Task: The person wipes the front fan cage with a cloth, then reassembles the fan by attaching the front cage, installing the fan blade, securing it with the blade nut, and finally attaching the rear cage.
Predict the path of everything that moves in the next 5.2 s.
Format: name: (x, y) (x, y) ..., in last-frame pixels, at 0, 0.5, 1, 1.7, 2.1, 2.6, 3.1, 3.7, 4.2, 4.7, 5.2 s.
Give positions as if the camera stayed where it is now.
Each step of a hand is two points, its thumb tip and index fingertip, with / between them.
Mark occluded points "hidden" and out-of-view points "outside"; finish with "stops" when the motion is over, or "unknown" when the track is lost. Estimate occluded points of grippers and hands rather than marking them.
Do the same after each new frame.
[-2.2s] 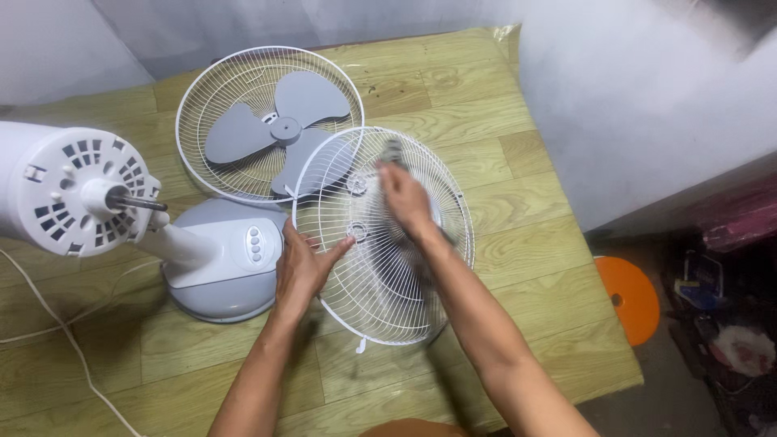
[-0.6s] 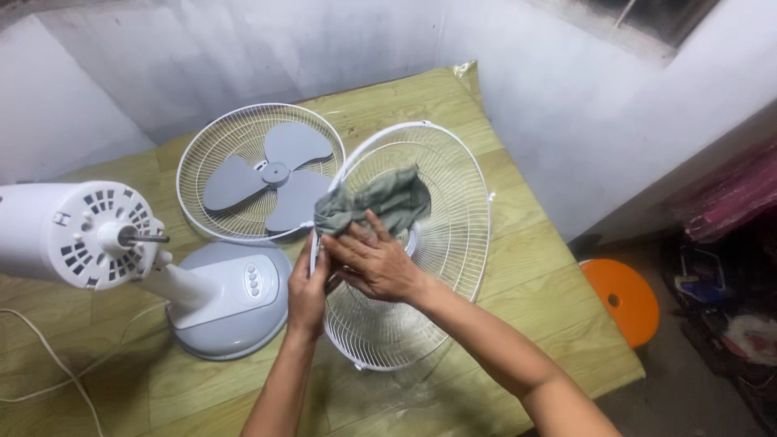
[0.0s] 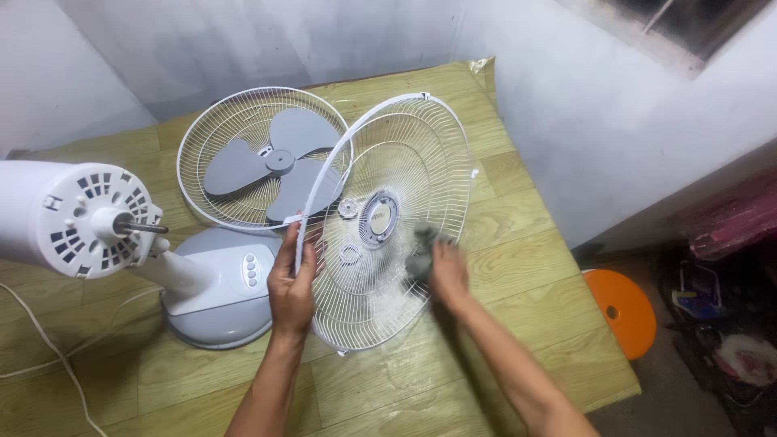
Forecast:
white front fan cage with clips: (382, 221) (398, 236) (409, 261) (389, 250) (399, 261) (394, 251) (371, 211) (398, 221) (447, 191) (471, 186) (473, 184)
grey-green cloth: (422, 257) (366, 204) (448, 190) (351, 308) (357, 207) (406, 313) (466, 264) (479, 266) stops
left hand: (309, 249)/(299, 220) (357, 255)/(337, 219) (345, 295)/(349, 250) (299, 236)/(315, 208) (317, 257)/(331, 212) (332, 258)/(327, 210) (324, 281)/(311, 222) (321, 340)/(297, 275) (372, 266)/(358, 246) (342, 221)/(328, 206) (301, 200)/(280, 194)
right hand: (441, 265)/(439, 235) (369, 229)/(366, 206) (448, 163)/(463, 144) (339, 309)/(338, 294) (343, 230)/(363, 201) (414, 325)/(406, 306) (455, 278)/(466, 261) (482, 239)/(477, 235) (505, 254)/(502, 248) (446, 241)/(435, 248) (326, 177)/(336, 158)

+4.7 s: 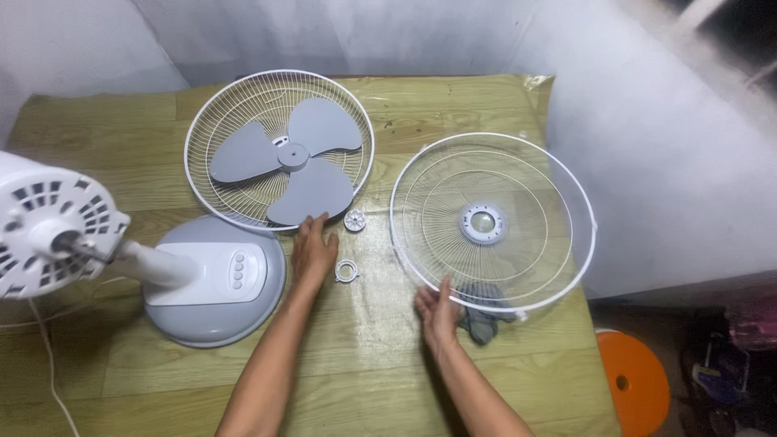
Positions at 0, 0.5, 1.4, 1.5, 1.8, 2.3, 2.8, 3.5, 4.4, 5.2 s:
grey three-wing fan blade: (293, 155) (296, 151) (421, 271) (423, 296) (390, 360) (215, 287) (130, 253) (374, 289) (473, 214) (466, 240)
white rear fan cage with slotted hub: (280, 147) (280, 147) (280, 147) (280, 147) (280, 147) (280, 147) (280, 147) (280, 147) (290, 146) (373, 117)
left hand: (334, 236)/(323, 215) (298, 200)/(276, 188) (363, 328)/(364, 309) (375, 340)/(375, 324) (383, 369)/(379, 356) (95, 349)/(81, 335) outside (117, 257)/(93, 246) (279, 215)/(252, 203) (222, 169)/(206, 167)
right hand: (446, 281)/(433, 284) (329, 181)/(345, 161) (466, 273)/(408, 260) (469, 297)/(412, 270) (436, 358)/(383, 347) (243, 321)/(244, 273) (140, 307)/(153, 245) (350, 297)/(385, 268) (402, 184)/(426, 170) (483, 179)/(498, 155)

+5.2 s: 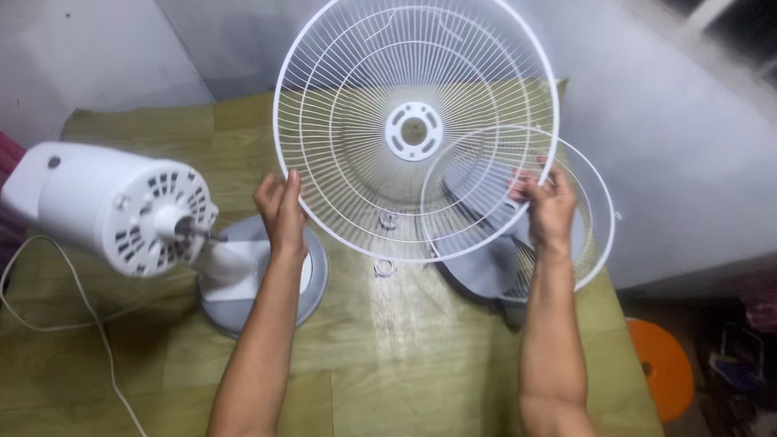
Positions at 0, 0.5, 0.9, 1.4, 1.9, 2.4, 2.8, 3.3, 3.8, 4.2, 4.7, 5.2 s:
white rear fan cage with slotted hub: (414, 129) (385, 204) (222, 255) (193, 234) (194, 229) (191, 219) (181, 223) (185, 213) (187, 213) (190, 214) (173, 227) (174, 230)
left hand: (294, 180)/(274, 179) (209, 267)/(216, 242) outside outside (91, 435)/(52, 426) (95, 424)/(48, 418) (99, 433)/(43, 433) (118, 416)/(67, 418) (117, 415)/(70, 415) (119, 415)/(74, 411) (114, 417)/(70, 412) (127, 400)/outside
right hand: (528, 182)/(540, 159) (514, 177)/(514, 178) (370, 141)/(364, 157) (326, 108)/(317, 126) (311, 94)/(301, 110) (298, 84)/(292, 99) (288, 73)/(282, 87) (289, 61)/(285, 74) (292, 60)/(288, 72) (291, 61)/(288, 71) (219, 270)/(223, 222) (207, 241)/(208, 230)

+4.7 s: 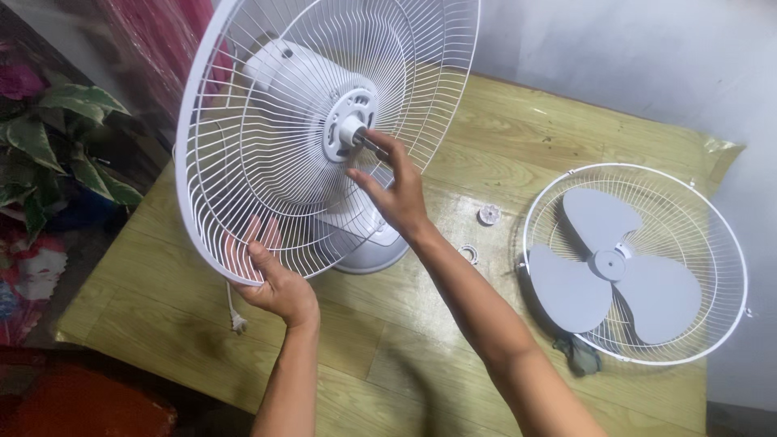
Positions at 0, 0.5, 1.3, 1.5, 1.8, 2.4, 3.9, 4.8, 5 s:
white plastic ring nut: (469, 254) (469, 254) (469, 254) (469, 254) (469, 254) (469, 254) (462, 254) (351, 164) (342, 153)
left hand: (254, 248)/(228, 233) (271, 236)/(234, 269) (350, 141)/(354, 126) (348, 144)/(353, 129) (347, 145)/(354, 132) (351, 139)/(355, 128) (346, 128)/(355, 118) (350, 144)/(354, 112) (346, 139)/(329, 102)
right hand: (353, 179)/(369, 143) (355, 152)/(360, 143) (366, 197)/(361, 157) (369, 197)/(363, 159) (382, 200)/(402, 176) (417, 193)/(425, 180) (450, 258)/(453, 246) (352, 181)/(380, 135) (346, 176)/(367, 134)

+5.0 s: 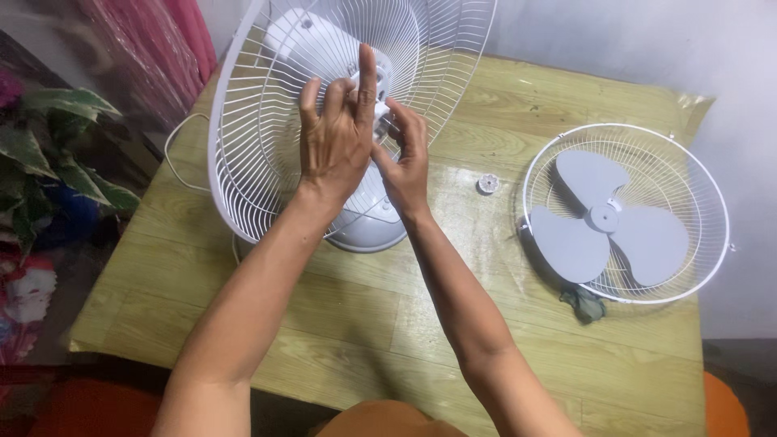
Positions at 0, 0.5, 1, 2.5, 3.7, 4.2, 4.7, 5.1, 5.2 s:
white rear fan cage with slotted hub: (362, 95) (361, 95) (352, 99) (333, 118) (334, 121) (335, 122) (338, 118) stops
white plastic ring nut: (380, 113) (376, 99) (359, 104) (343, 123) (315, 142) (316, 147) (325, 137) (340, 124) (332, 132)
left hand: (367, 109)/(362, 66) (364, 105)/(369, 60) (235, 25)/outside (204, 30)/outside (207, 32)/(219, 8) (214, 32)/(219, 5) stops
right hand: (369, 145)/(389, 101) (362, 135)/(383, 94) (352, 130)/(377, 96) (381, 89)/(398, 89) (343, 140)/(367, 105) (344, 135)/(370, 105) (363, 117)/(388, 92) (366, 129)/(392, 112) (354, 138)/(380, 100)

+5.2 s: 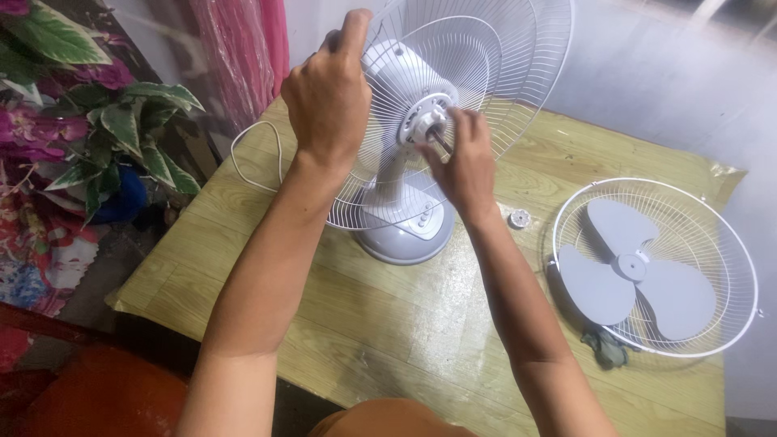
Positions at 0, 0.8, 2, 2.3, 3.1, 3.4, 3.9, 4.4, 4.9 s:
right hand: (421, 145)/(450, 116) (415, 131)/(432, 117) (424, 126)/(451, 108) (409, 140)/(425, 113) (407, 149)/(436, 111) (418, 127)/(444, 101) (424, 119)/(435, 117) (409, 140)/(437, 117) (417, 134)/(449, 115)

